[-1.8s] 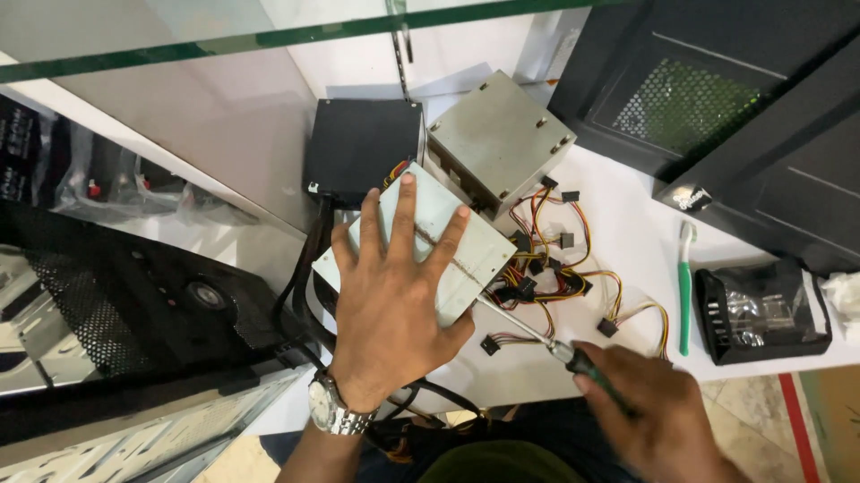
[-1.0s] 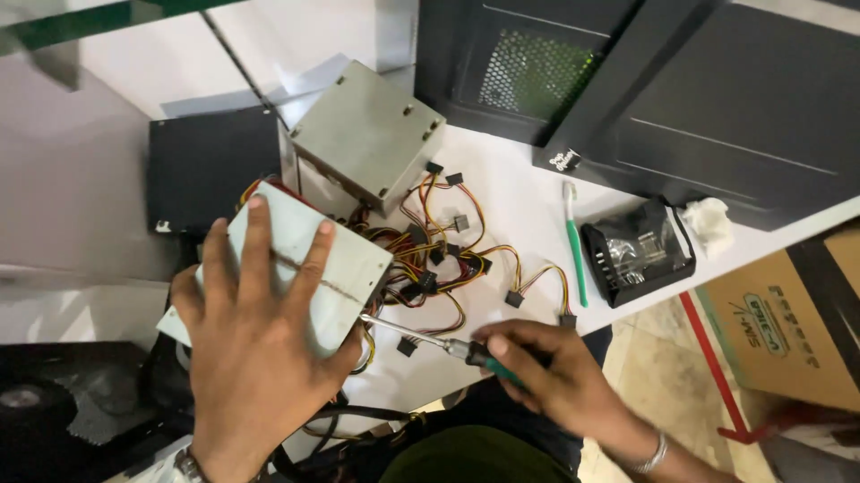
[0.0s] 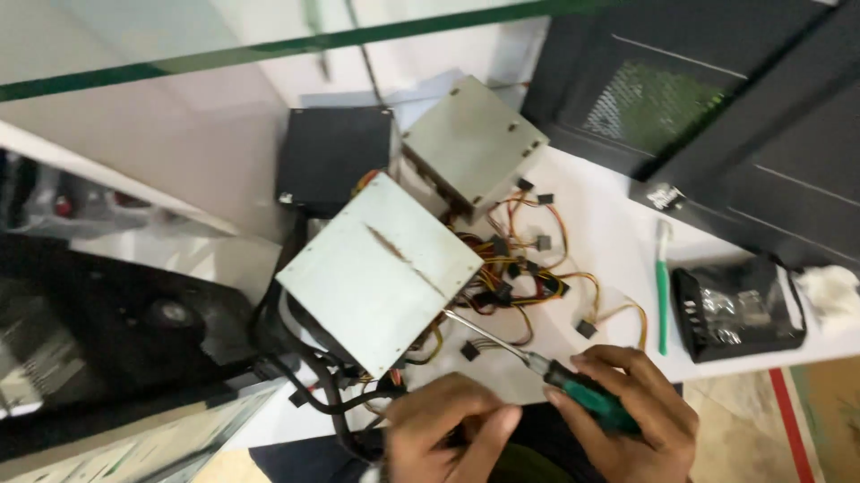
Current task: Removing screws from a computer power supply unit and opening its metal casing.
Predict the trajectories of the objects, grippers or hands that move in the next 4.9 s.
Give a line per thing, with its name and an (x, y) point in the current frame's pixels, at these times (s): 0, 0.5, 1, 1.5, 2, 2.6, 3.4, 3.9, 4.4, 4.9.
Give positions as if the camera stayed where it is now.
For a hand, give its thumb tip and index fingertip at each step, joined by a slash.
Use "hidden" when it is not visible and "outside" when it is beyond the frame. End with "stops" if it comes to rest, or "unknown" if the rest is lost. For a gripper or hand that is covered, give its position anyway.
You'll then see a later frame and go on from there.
green-handled screwdriver: (585, 394) (569, 411) (590, 420) (612, 376) (620, 248) (579, 402) (520, 437) (546, 461) (561, 439) (565, 441)
thick metal screwdriver bit: (484, 333) (483, 339) (530, 373) (601, 310) (577, 206) (523, 341) (448, 386) (454, 385) (471, 374) (472, 374)
small silver screw: hidden hidden (505, 350) hidden hidden (590, 223) stops
left hand: (512, 395)/(508, 425) (441, 326)/(464, 303) (496, 338)/(509, 338) (573, 381)/(562, 384) (519, 411)/(492, 402) (427, 346)/(368, 280) (426, 345)/(366, 277) (425, 343)/(368, 280) (446, 338)/(370, 281) (448, 334)/(375, 279)
right hand: (544, 387)/(568, 363) (542, 397)/(561, 385) (577, 422)/(565, 396) (569, 373)/(577, 369) (609, 255)/(617, 256) (567, 416)/(557, 372) (507, 448)/(495, 399) (527, 424)/(486, 434) (558, 418)/(526, 448) (544, 419)/(531, 453)

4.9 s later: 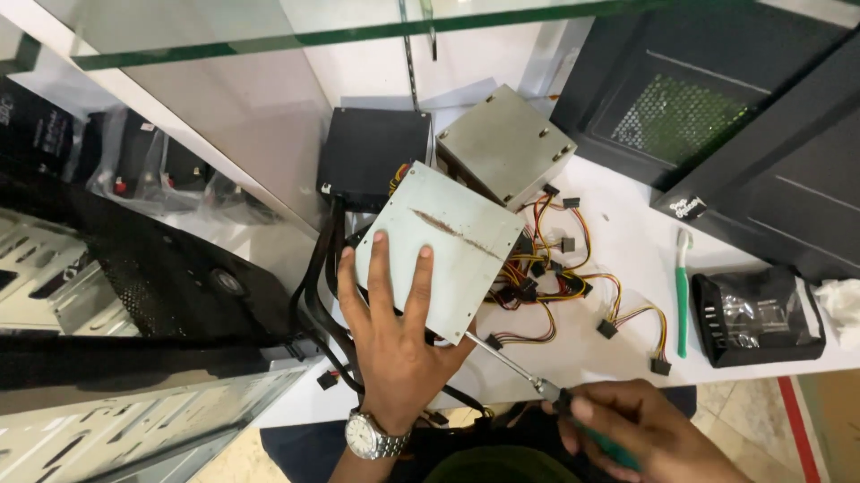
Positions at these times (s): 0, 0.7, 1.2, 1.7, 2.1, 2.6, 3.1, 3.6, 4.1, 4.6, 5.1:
green-handled screwdriver: (591, 424) (575, 398) (558, 423) (573, 436) (614, 415) (605, 392) (648, 235) (583, 385) (565, 383) (571, 387) (579, 372)
thick metal screwdriver bit: (501, 358) (501, 358) (477, 363) (484, 375) (584, 361) (552, 357) (596, 200) (517, 331) (501, 325) (502, 324) (509, 318)
small silver screw: hidden hidden hidden (449, 352) (527, 361) (560, 314) (592, 267) (624, 221) stops
left hand: (483, 314)/(427, 251) (498, 421)/(481, 411) (511, 378)/(524, 374) (438, 352)/(464, 335) (522, 363)/(531, 362) (570, 385)/(564, 393) (474, 362)/(454, 280) (462, 319)/(425, 238) (469, 314)/(424, 235) stops
right hand: (572, 402)/(557, 435) (567, 403)/(574, 398) (562, 427)/(547, 399) (548, 425)/(553, 408) (587, 419)/(584, 410) (567, 387)/(576, 379) (637, 238)/(653, 235) (564, 392)/(554, 356) (549, 382)/(539, 348) (561, 364)/(558, 382) (557, 373)/(560, 356)

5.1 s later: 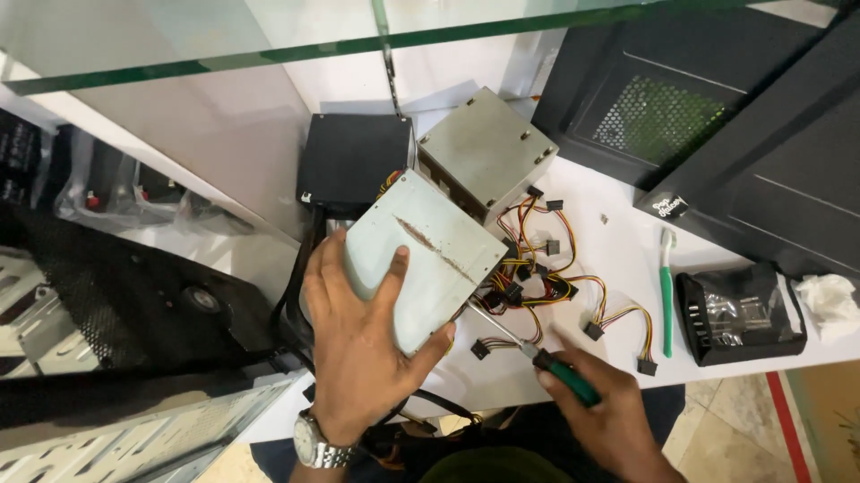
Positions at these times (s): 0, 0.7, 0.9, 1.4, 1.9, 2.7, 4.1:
green-handled screwdriver: (567, 376) (571, 364) (576, 360) (585, 364) (580, 379) (584, 371) (553, 321)
thick metal screwdriver bit: (496, 323) (500, 315) (499, 314) (502, 316) (509, 328) (634, 296) (517, 277)
left hand: (451, 325)/(402, 249) (459, 327)/(408, 249) (459, 325)/(406, 249) (486, 412)/(459, 384) (467, 309)/(481, 291) (545, 359)/(551, 355) (504, 369)/(498, 348)
right hand: (545, 377)/(547, 360) (550, 362)/(551, 335) (553, 357)/(548, 343) (563, 360)/(569, 341) (557, 371)/(569, 362) (548, 361)/(565, 364) (523, 318)/(546, 324)

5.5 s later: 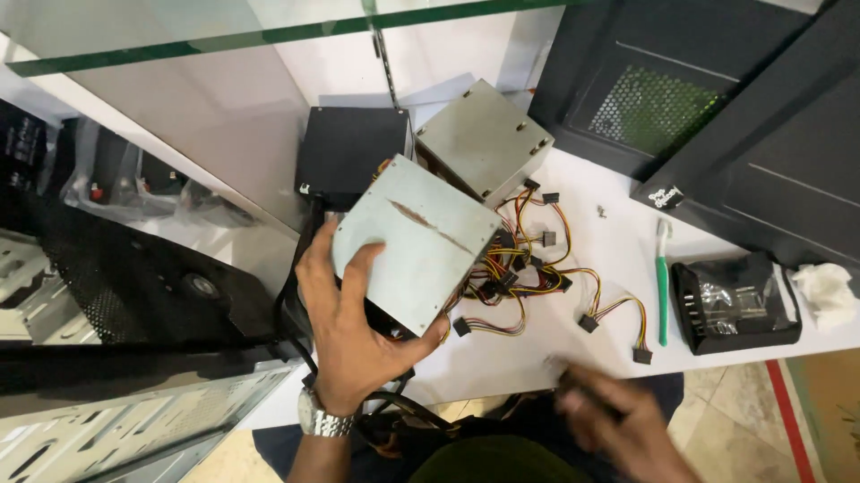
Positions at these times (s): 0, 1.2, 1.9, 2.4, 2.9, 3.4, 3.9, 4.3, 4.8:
green-handled screwdriver: (589, 397) (541, 412) (540, 389) (548, 382) (551, 378) (549, 384) (544, 392) (559, 404) (541, 399)
thick metal screwdriver bit: hidden (464, 351) (472, 348) (478, 346) (478, 343) (481, 347) (470, 345) (483, 358) (538, 310)
left hand: (446, 315)/(382, 246) (434, 312)/(371, 247) (444, 316)/(380, 251) (451, 312)/(385, 248) (452, 310)/(385, 245) (460, 324)/(386, 248) (450, 354)/(462, 343) (441, 330)/(456, 325) (453, 346)/(460, 362)
right hand: (570, 403)/(559, 365) (521, 388)/(500, 398) (515, 392)/(516, 360) (519, 389)/(519, 361) (523, 386)/(526, 357) (521, 387)/(532, 358) (520, 382)/(533, 377) (528, 394)/(545, 383) (555, 377)/(530, 360)

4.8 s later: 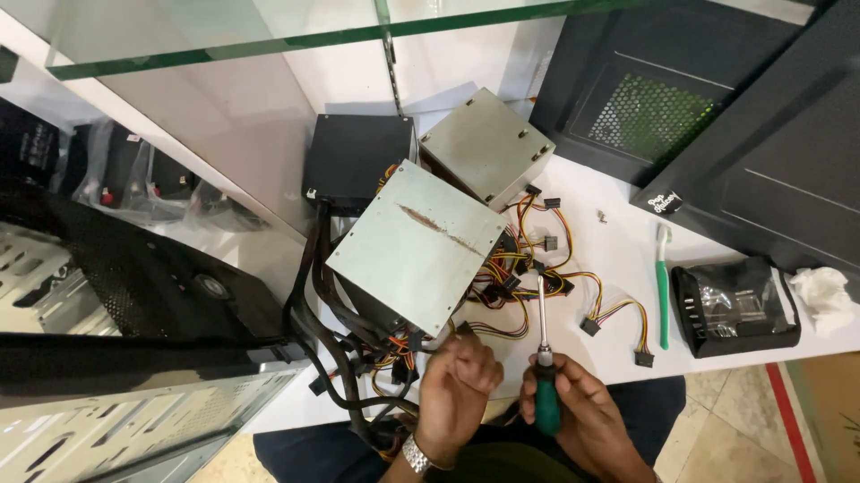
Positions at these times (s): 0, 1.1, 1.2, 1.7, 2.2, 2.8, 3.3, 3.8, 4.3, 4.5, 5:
green-handled screwdriver: (547, 400) (625, 244) (618, 243) (630, 261) (626, 335) (602, 350) (564, 386) (565, 416) (557, 408) (600, 410) (651, 310)
thick metal screwdriver bit: (543, 311) (581, 199) (574, 201) (594, 212) (588, 281) (541, 295) (541, 342) (559, 357) (539, 350) (579, 359) (656, 269)
left hand: (459, 347)/(467, 363) (477, 378)/(437, 354) (466, 356)/(383, 313) (451, 326)/(342, 262) (449, 331)/(330, 254) (468, 328)/(331, 256) (534, 376)/(527, 336) (534, 371)/(539, 380) (489, 362)/(501, 367) (537, 374)/(541, 377) (544, 373)/(548, 356)
right hand: (561, 378)/(536, 362) (608, 246)/(621, 240) (598, 245)/(612, 239) (606, 256)/(623, 255) (593, 334)/(604, 320) (576, 347)/(582, 327) (564, 384)/(549, 369) (547, 406)/(524, 406) (549, 405)/(524, 397) (560, 414)/(562, 387) (643, 309)/(650, 295)

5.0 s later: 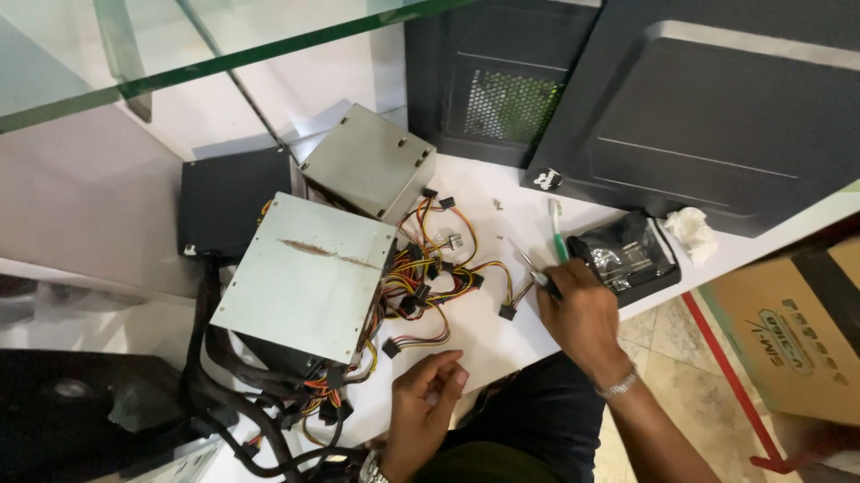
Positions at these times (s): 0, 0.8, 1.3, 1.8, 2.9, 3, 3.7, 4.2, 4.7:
green-handled screwdriver: (550, 284) (625, 309) (646, 298) (657, 327) (681, 282) (709, 281) (511, 381) (486, 409) (487, 411)
thin metal screwdriver bit: hidden hidden hidden hidden (635, 286) (656, 285) (447, 367) (422, 390) (433, 392)
black screwdriver kit pouch: (626, 258) (616, 256) (614, 256) (619, 266) (621, 266) (622, 266) (611, 270) stops
left hand: (461, 374)/(463, 356) (532, 342)/(529, 338) (582, 314)/(593, 294) (573, 320)/(601, 261) (611, 301)/(577, 226) (610, 300)/(577, 227) (462, 362)/(469, 368) (421, 385)/(437, 397) (441, 387)/(457, 388)
right hand: (543, 286)/(545, 271) (585, 296)/(626, 271) (617, 277)/(640, 293) (622, 318)/(634, 322) (653, 291)/(657, 281) (678, 290)/(678, 281) (511, 385)/(495, 378) (472, 410)/(459, 397) (475, 413)/(457, 395)

